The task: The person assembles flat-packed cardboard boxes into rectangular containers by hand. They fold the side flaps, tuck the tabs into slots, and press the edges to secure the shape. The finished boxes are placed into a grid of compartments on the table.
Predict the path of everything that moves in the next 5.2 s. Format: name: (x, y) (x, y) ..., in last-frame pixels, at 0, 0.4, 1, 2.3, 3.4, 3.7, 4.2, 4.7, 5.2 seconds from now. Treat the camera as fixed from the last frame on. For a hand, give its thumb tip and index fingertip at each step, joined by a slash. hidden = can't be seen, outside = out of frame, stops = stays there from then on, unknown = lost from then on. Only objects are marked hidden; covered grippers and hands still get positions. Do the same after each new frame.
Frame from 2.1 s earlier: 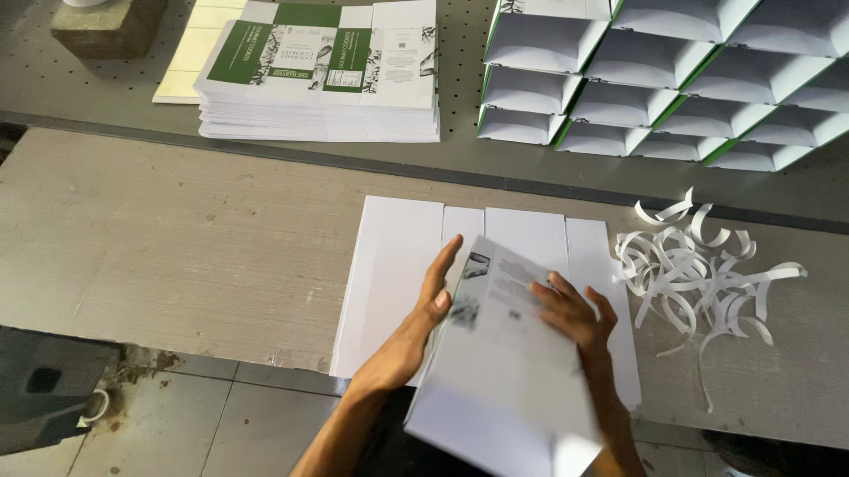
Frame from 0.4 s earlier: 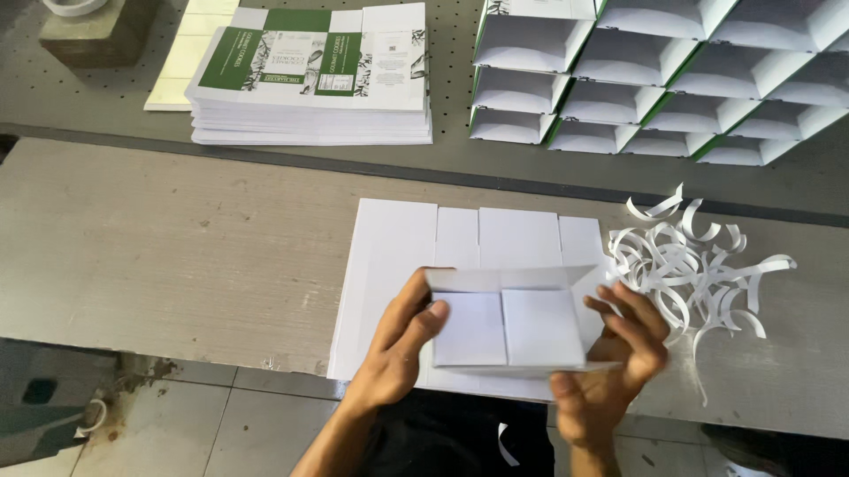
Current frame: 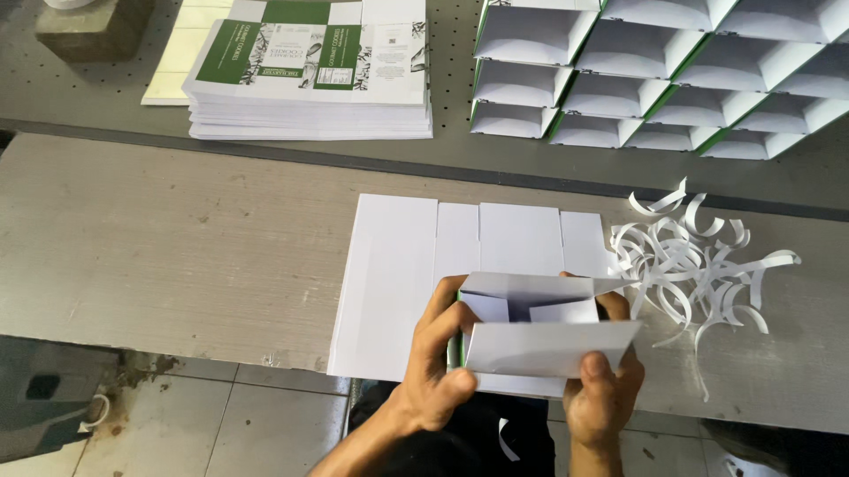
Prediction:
green and white cookie box: (537, 329) (531, 326) (530, 329) (516, 297) (485, 276) (478, 272) (495, 298) (531, 310) (531, 312)
left hand: (465, 366)/(477, 350) (490, 383)/(495, 358) (497, 378)/(505, 367) (487, 358)/(512, 349) (492, 340)/(513, 328) (496, 333)/(514, 327) (482, 359)/(473, 331) (488, 376)/(481, 330) (470, 317)/(473, 289)
right hand: (592, 364)/(582, 319) (577, 351)/(574, 348) (544, 374)/(542, 354) (523, 362)/(528, 357) (530, 343)/(525, 341) (527, 331)/(531, 343) (647, 298)/(646, 294) (628, 330)/(619, 260) (589, 326)/(585, 265)

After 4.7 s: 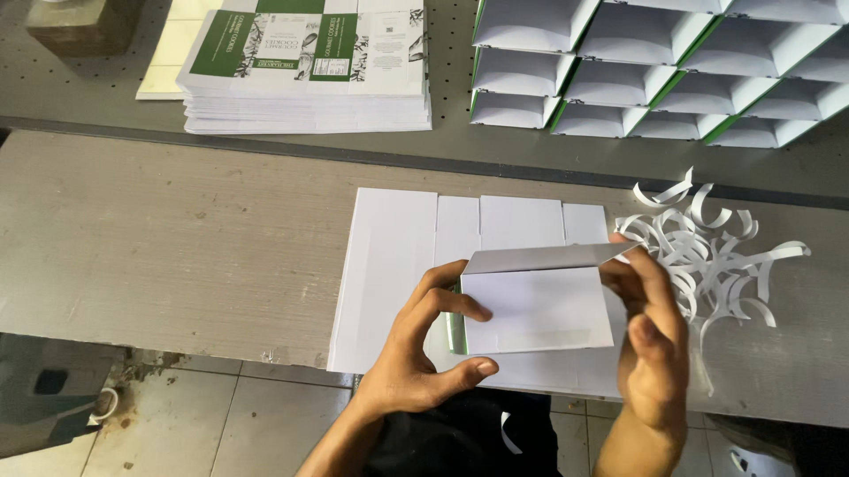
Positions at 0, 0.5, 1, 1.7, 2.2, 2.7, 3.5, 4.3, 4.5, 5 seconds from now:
green and white cookie box: (533, 305) (533, 307) (533, 308) (531, 310) (523, 308) (520, 309) (528, 313) (522, 301) (488, 285) (486, 108)
left hand: (489, 372)/(483, 326) (471, 313)/(474, 283) (471, 312)/(477, 290) (471, 298)/(485, 281) (461, 299)/(487, 282) (476, 370)/(498, 296) (490, 349)/(523, 356) (482, 342)/(505, 334) (424, 283)/(428, 254) (440, 332)/(429, 255)
right hand: (634, 325)/(625, 253) (593, 320)/(589, 258) (594, 322)/(587, 280) (568, 379)/(593, 314) (567, 358)/(544, 324) (564, 363)/(541, 324) (551, 363)/(564, 345) (570, 358)/(613, 321) (477, 396)/(517, 322) (543, 140)/(521, 110)

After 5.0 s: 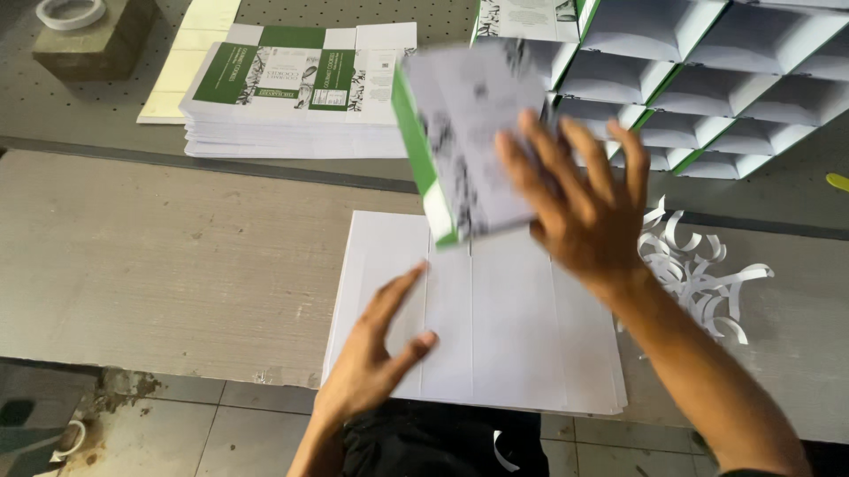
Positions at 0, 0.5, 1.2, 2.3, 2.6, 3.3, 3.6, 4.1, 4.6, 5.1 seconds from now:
green and white cookie box: (478, 311) (478, 311) (472, 292) (468, 284) (474, 279) (461, 278) stops
left hand: (432, 347)/(421, 273) (451, 423)/(479, 361) (453, 362)/(453, 360) (434, 358)/(436, 353) (424, 366)/(441, 343) (422, 354)/(428, 339) (433, 348)/(435, 338) (424, 339)/(430, 334) (444, 336)/(444, 285) (445, 344)/(436, 291)

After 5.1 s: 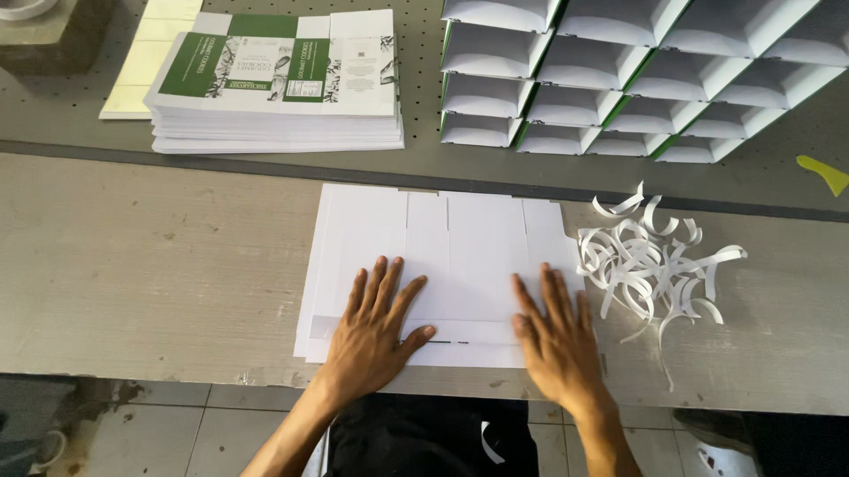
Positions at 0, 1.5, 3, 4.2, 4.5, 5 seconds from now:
green and white cookie box: (448, 268) (420, 273) (400, 268) (439, 274) (384, 264) (381, 263)
left hand: (433, 338)/(423, 285) (436, 337)/(439, 288) (459, 344)/(442, 289) (457, 374)/(464, 327) (453, 360)/(445, 326) (410, 347)/(396, 311)
right hand: (514, 327)/(516, 282) (471, 354)/(490, 292) (407, 353)/(440, 275) (476, 351)/(482, 282) (421, 333)/(428, 272) (414, 329)/(426, 278)

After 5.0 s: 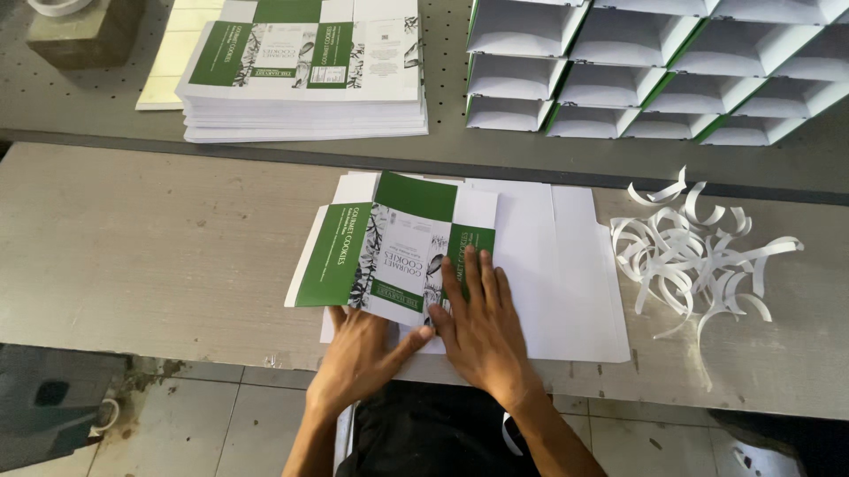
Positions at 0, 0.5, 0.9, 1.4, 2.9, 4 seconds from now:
green and white cookie box: (401, 252) (442, 239) (415, 257) (490, 236) (340, 231) (340, 233)
left hand: (429, 337)/(416, 300) (442, 323)/(444, 325) (474, 376)/(497, 344) (441, 372)/(389, 311) (393, 308)/(404, 325) (395, 303)/(406, 339)
right hand: (433, 318)/(446, 267) (557, 316)/(548, 301) (505, 338)/(497, 286) (558, 322)/(529, 320) (471, 336)/(484, 329) (514, 323)/(500, 331)

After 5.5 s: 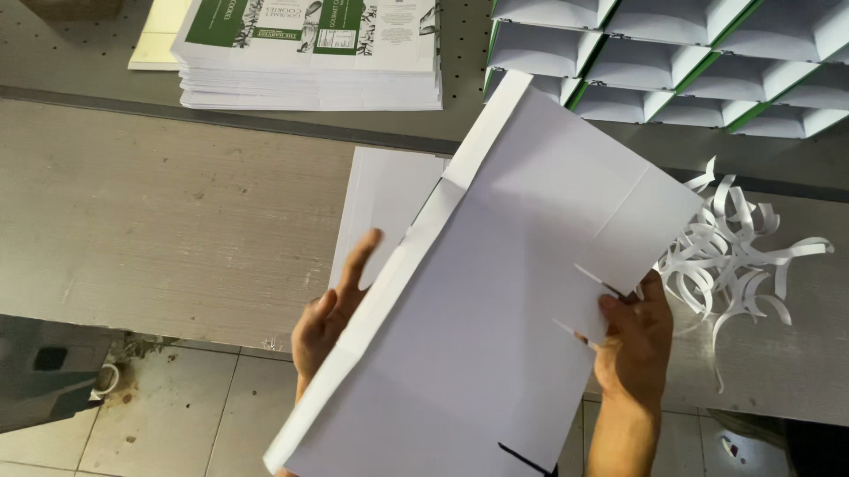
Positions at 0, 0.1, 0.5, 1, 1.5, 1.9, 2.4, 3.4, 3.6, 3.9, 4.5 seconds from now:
green and white cookie box: (484, 291) (471, 290) (492, 317) (516, 358) (482, 366) (486, 373) (486, 374) (495, 374) (493, 363) (493, 357) (491, 351)
left hand: (335, 280)/(368, 239) (323, 317)/(342, 239) (310, 281)/(326, 289) (444, 276)/(422, 282) (438, 273)/(446, 281) (462, 273)/(449, 295) (461, 273)/(451, 292) (475, 279)/(468, 291) (472, 292)/(477, 262) (472, 302)/(480, 254) (475, 305)/(486, 259)
right hand: (603, 309)/(621, 265) (592, 314)/(619, 263) (704, 381)/(671, 315) (677, 330)/(591, 261) (486, 316)/(488, 258) (480, 324)/(483, 267) (475, 335)/(478, 278) (486, 285)/(486, 295) (498, 262)/(495, 267) (507, 294)/(502, 253) (512, 320)/(517, 267)

